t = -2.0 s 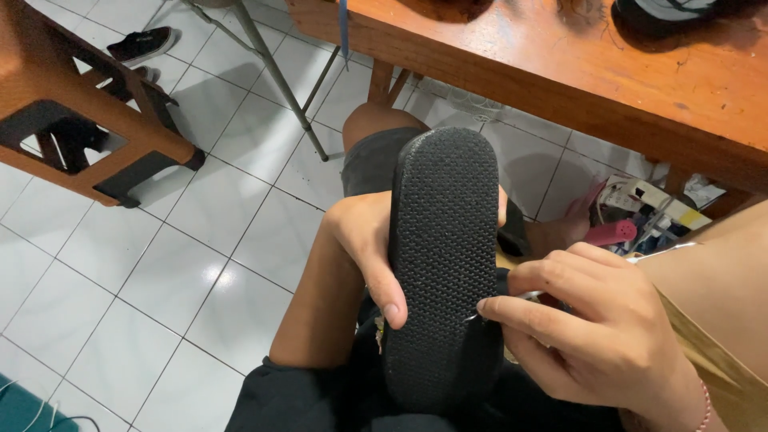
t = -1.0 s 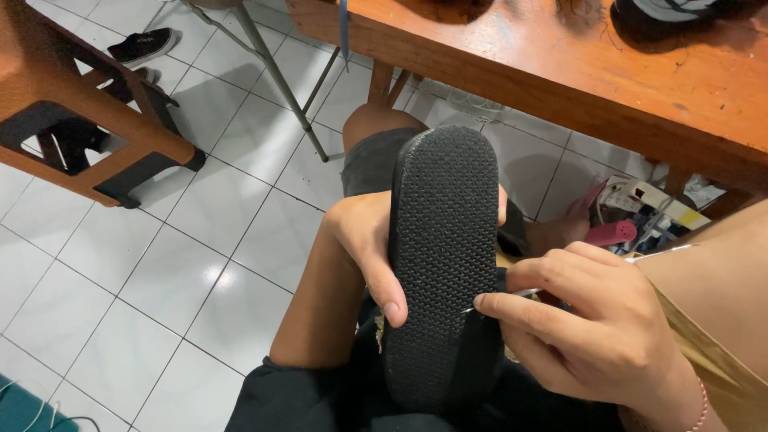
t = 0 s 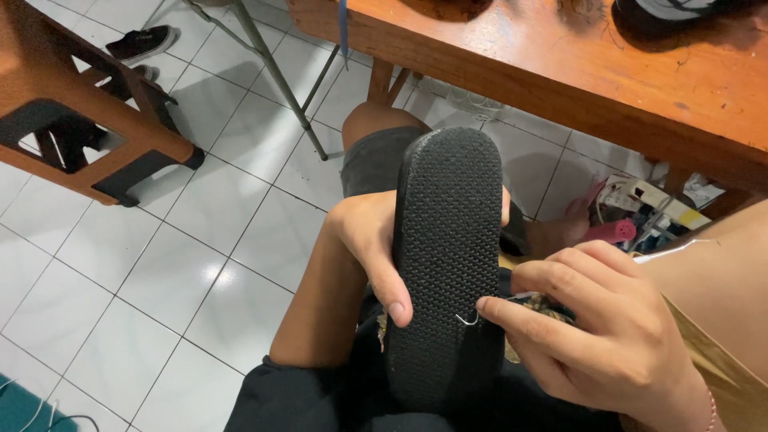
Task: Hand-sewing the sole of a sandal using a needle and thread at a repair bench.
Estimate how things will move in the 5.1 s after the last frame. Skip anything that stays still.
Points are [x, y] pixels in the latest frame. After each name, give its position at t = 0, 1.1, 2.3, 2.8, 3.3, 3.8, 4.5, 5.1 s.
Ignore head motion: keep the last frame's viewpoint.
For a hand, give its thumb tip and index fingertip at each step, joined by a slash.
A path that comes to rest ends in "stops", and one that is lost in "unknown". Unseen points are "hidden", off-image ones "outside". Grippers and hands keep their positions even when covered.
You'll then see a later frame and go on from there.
small white-handled thread snips: [643, 258] [652, 271] [645, 244] [642, 249] [648, 244] [669, 267] [651, 240] [616, 248]
needle with white thread: [469, 322] [476, 316] [473, 319] [470, 321] [471, 320] [473, 319] [481, 321] [475, 365]
left hand: [401, 317]/[451, 290] [404, 315]/[477, 257] [402, 316]/[453, 289] [404, 316]/[464, 279] [418, 315]/[461, 290] [424, 316]/[492, 257] [417, 312]/[482, 256] [409, 307]/[447, 282]
right hand: [506, 312]/[488, 304] [506, 308]/[486, 299] [511, 306]/[492, 304] [507, 307]/[486, 303] [507, 317]/[489, 306] [490, 308]/[500, 320] [517, 302]/[496, 304] [477, 340]/[453, 319]

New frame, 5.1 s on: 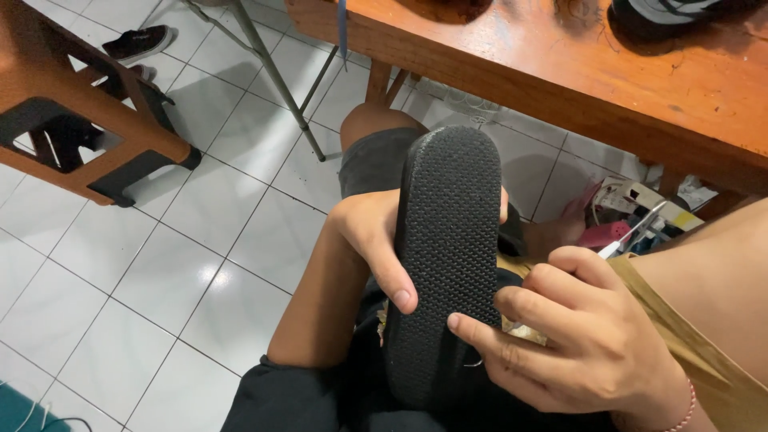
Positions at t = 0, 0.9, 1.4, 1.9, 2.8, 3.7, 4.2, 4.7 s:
small white-handled thread snips: [614, 247] [625, 233] [601, 240] [626, 256] hidden hidden hidden hidden
needle with white thread: [474, 364] [503, 339] [500, 325] [500, 337] [526, 315] [524, 332] [541, 311] [529, 322]
left hand: [409, 306]/[446, 281] [402, 311]/[497, 226] [402, 307]/[461, 272] [389, 316]/[440, 280] [383, 314]/[468, 232] [386, 316]/[476, 231] [383, 317]/[468, 238] [385, 316]/[473, 232]
right hand: [477, 339]/[452, 318] [495, 314]/[512, 314] [472, 318]/[506, 298] [477, 320]/[511, 316] [515, 301]/[511, 301] [495, 316]/[495, 319] [515, 292]/[516, 311] [499, 305]/[495, 313]

